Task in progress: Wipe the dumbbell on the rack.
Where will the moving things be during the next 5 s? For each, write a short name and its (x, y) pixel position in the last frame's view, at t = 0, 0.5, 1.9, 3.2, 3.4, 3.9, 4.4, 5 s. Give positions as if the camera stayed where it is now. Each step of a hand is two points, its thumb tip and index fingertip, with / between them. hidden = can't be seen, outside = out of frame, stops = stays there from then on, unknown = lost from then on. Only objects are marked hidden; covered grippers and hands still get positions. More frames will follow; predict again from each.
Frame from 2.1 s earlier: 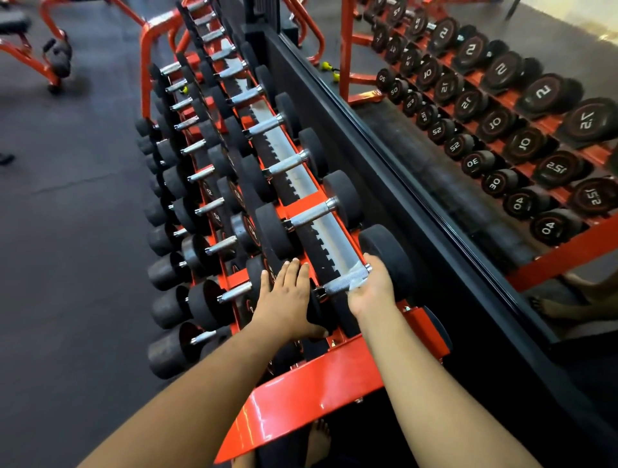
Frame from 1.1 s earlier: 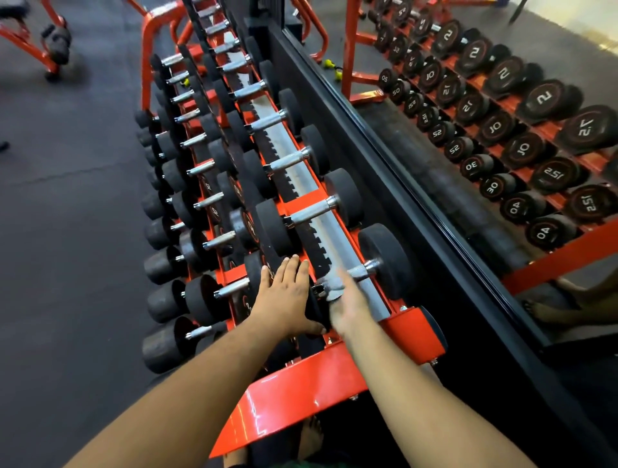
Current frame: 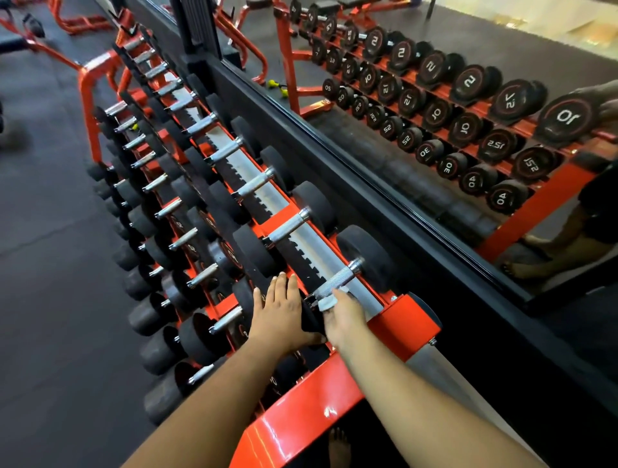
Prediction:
white cleaning wipe: (331, 300) (326, 286) (297, 405) outside outside outside outside (103, 360)
left hand: (324, 335)/(288, 270) (324, 334)/(288, 271) (287, 409)/(288, 418) outside outside outside outside (98, 349)/(102, 351)
right hand: (332, 291)/(329, 286) (327, 268)/(324, 275) (296, 399)/(301, 382) outside outside outside (2, 385)/outside (117, 367)/(121, 364)

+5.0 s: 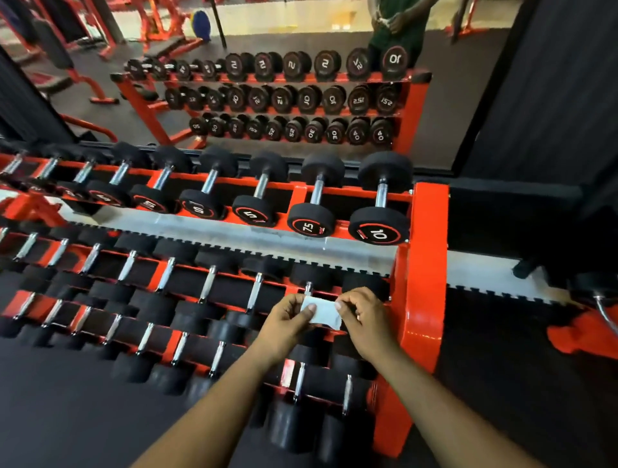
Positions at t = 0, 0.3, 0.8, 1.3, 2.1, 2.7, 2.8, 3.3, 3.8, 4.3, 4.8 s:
white cleaning wipe: (323, 312) (329, 306) (318, 308) (343, 322) (382, 327) (368, 315) (368, 316) (359, 307) (356, 313) (354, 321) (368, 307)
left hand: (312, 309)/(314, 310) (322, 299)/(324, 300) (316, 303)/(317, 302) (337, 319)/(336, 323) (372, 345)/(333, 331) (372, 348)/(332, 332) stops
right hand: (339, 302)/(336, 303) (323, 315)/(323, 296) (317, 304)/(317, 297) (346, 323)/(343, 317) (381, 325)/(381, 327) (360, 307)/(360, 307) (359, 307)/(361, 310) (358, 301)/(355, 302) (356, 306)/(354, 310) (351, 313)/(351, 321) (364, 310)/(362, 307)

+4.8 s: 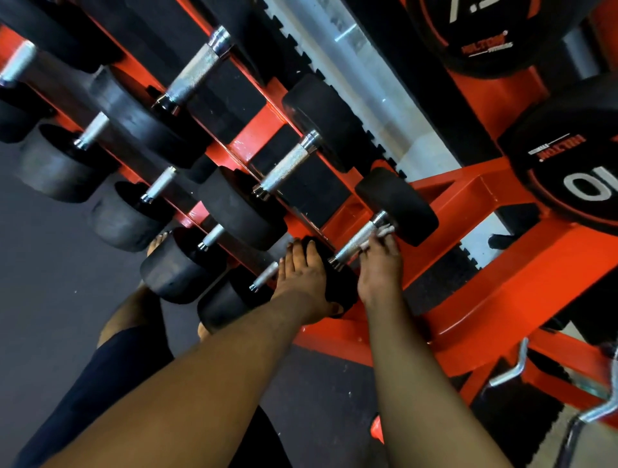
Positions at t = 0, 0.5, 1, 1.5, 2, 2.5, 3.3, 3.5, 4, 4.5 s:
white cleaning wipe: (377, 234) (354, 262) (351, 229) (350, 237) (364, 227) (367, 221) (364, 249) (376, 232) (354, 265) (329, 326)
left hand: (341, 308)/(306, 237) (341, 309)/(306, 236) (340, 309)/(306, 236) (341, 307)/(306, 236) (341, 308)/(308, 237) (341, 308)/(307, 236) (341, 307)/(308, 236) (341, 308)/(308, 237) (351, 287)/(319, 255) (333, 311)/(320, 323)
right hand: (367, 234)/(368, 227) (353, 264)/(344, 261) (361, 253)/(357, 230) (357, 261)/(352, 244) (358, 257)/(365, 229) (362, 248)/(369, 226) (362, 262)/(362, 244) (368, 243)/(375, 239) (351, 274)/(350, 281) (315, 322)/(332, 323)

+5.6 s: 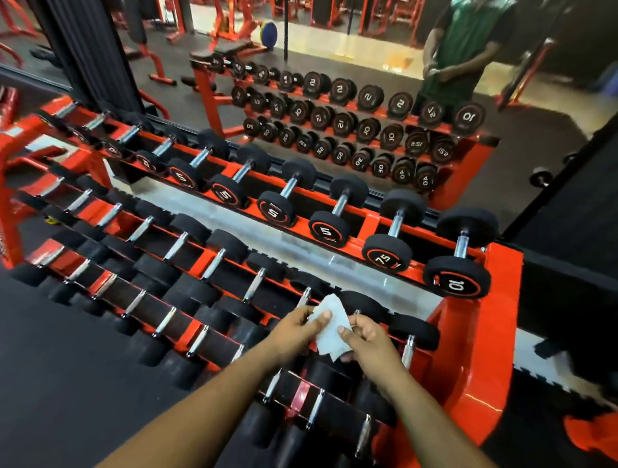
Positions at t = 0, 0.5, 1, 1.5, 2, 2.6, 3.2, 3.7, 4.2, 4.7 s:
white cleaning wipe: (331, 326) (326, 326) (360, 321) (407, 323) (376, 325) (355, 338) (358, 335) (354, 326) (354, 327) (355, 332)
left hand: (329, 312)/(325, 323) (309, 309)/(315, 325) (348, 315)/(351, 309) (399, 311)/(400, 312) (367, 325)/(372, 300) (341, 347)/(330, 331) (361, 359)/(315, 341) (360, 363)/(316, 342) stops
right hand: (340, 330)/(336, 332) (336, 332)/(330, 329) (373, 320)/(365, 307) (422, 311)/(419, 317) (377, 324)/(372, 315) (356, 341)/(356, 338) (357, 338)/(354, 329) (351, 319)/(347, 320) stops

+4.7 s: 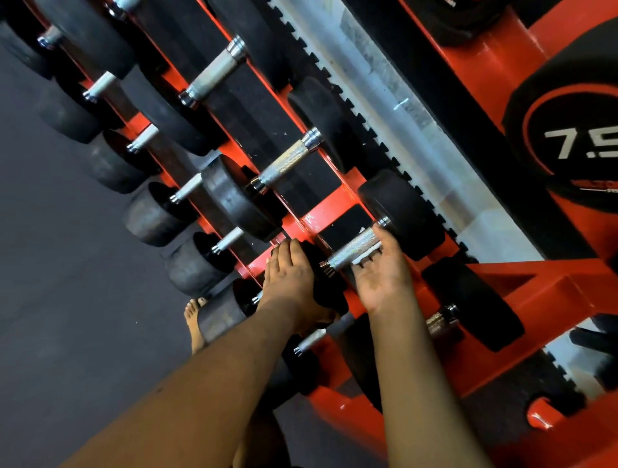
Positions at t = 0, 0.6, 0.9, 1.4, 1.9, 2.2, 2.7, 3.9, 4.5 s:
white cleaning wipe: (365, 251) (360, 256) (364, 237) (333, 260) (340, 246) (355, 235) (346, 244) (349, 239) (350, 239)
right hand: (369, 228)/(360, 227) (368, 236)/(354, 234) (377, 227)/(363, 221) (327, 254)/(326, 257) (342, 258)/(328, 238) (357, 264)/(346, 238) (345, 266)/(338, 242) (357, 254)/(353, 226) (352, 261)/(357, 228)

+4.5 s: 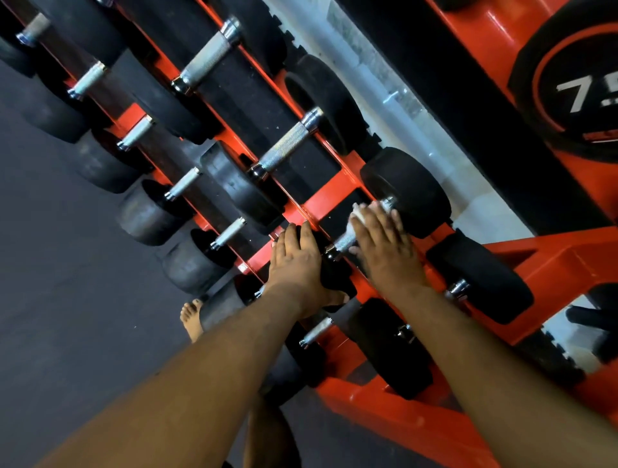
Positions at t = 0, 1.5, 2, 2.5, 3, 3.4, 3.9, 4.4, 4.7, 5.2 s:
white cleaning wipe: (354, 222) (350, 227) (364, 225) (337, 221) (288, 132) (276, 152) (297, 127) (276, 153) (283, 179) (282, 151)
left hand: (348, 297)/(299, 217) (347, 295)/(300, 216) (348, 295)/(303, 216) (296, 237)/(272, 173) (266, 202)/(230, 124) (257, 209)/(243, 132) stops
right hand: (357, 243)/(360, 210) (358, 219)/(347, 215) (369, 243)/(369, 219) (356, 238)/(336, 206) (308, 165)/(282, 125) (292, 192)/(268, 148) (302, 164)/(287, 127) (273, 187)/(253, 164) (290, 189)/(283, 170) (267, 146)/(266, 138)

